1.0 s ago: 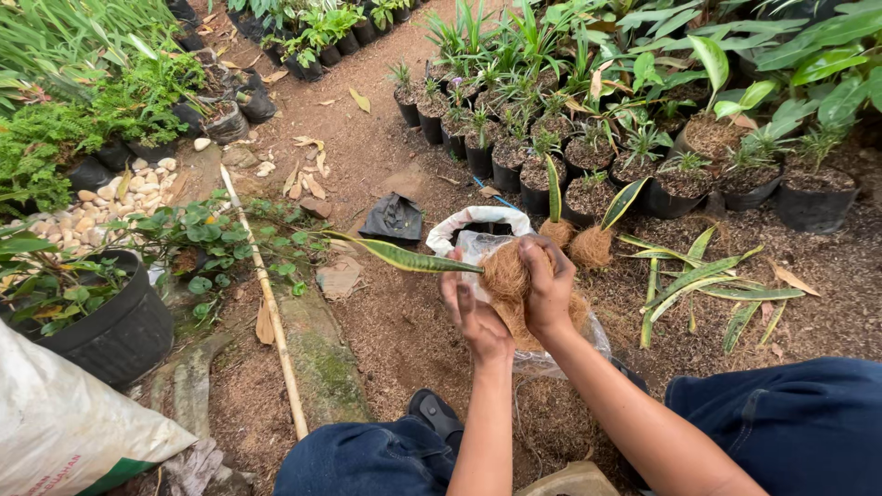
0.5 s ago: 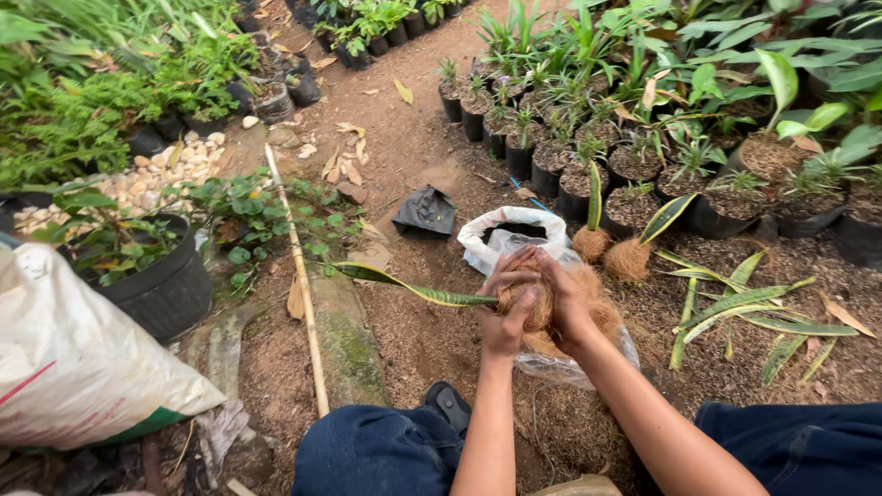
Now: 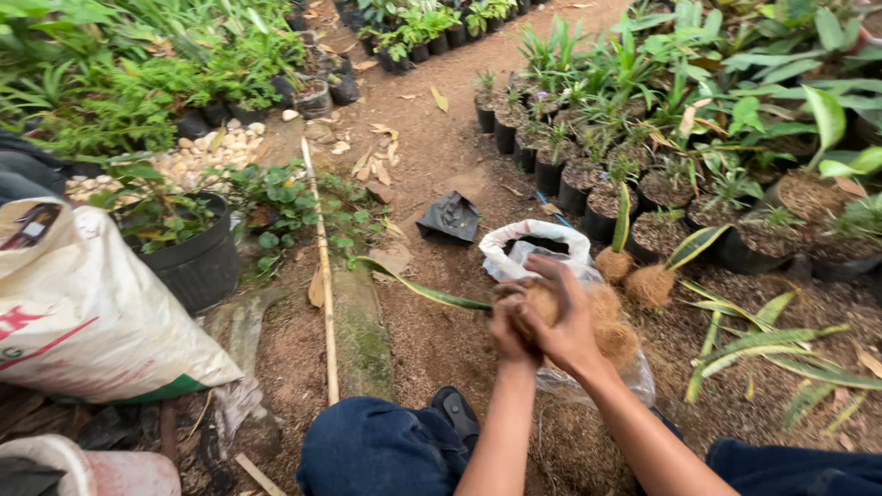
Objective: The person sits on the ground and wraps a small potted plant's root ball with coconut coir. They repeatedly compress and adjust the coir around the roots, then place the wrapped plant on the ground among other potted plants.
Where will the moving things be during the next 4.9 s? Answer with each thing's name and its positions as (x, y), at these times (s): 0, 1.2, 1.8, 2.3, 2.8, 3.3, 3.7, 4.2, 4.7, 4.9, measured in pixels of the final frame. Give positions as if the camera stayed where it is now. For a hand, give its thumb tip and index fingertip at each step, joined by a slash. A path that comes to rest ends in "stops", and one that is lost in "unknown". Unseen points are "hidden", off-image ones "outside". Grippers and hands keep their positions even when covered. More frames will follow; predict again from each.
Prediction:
snake plant with coir-wrapped root ball: (535, 307) (544, 302) (555, 300) (558, 297) (557, 282) (565, 289) (595, 277) (562, 296) stops
left hand: (508, 293)/(517, 287) (557, 297)/(538, 272) (542, 291)/(540, 278) (540, 283)/(542, 267) (537, 269)/(537, 254) (572, 286)/(560, 254) (553, 274)/(538, 243) (580, 296)/(570, 271) (553, 286)/(550, 257) (552, 289)/(544, 256)
right hand: (522, 306)/(534, 262) (566, 285)/(558, 274) (581, 278)/(561, 275) (584, 273)/(564, 269) (597, 264)/(590, 238) (587, 267)/(577, 265) (633, 262)/(619, 251) (601, 263)/(571, 265) (558, 315)/(593, 269) (563, 313)/(581, 272)

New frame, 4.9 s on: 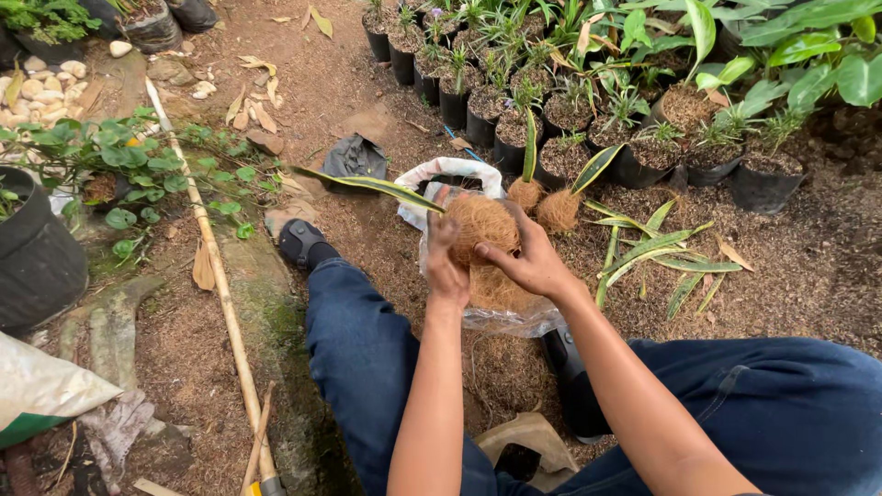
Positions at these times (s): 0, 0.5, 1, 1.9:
snake plant with coir-wrapped root ball: (477, 229) (474, 285) (466, 278) (478, 304)
loose clump of brown coconut coir: (499, 288) (509, 258) (525, 237) (508, 256)
left hand: (465, 229)/(453, 194) (494, 289)/(474, 267) (489, 273)/(468, 258) (485, 284)/(490, 281)
right hand: (479, 252)/(493, 206) (536, 278)/(531, 255) (567, 221)/(577, 195) (502, 300)/(498, 235)

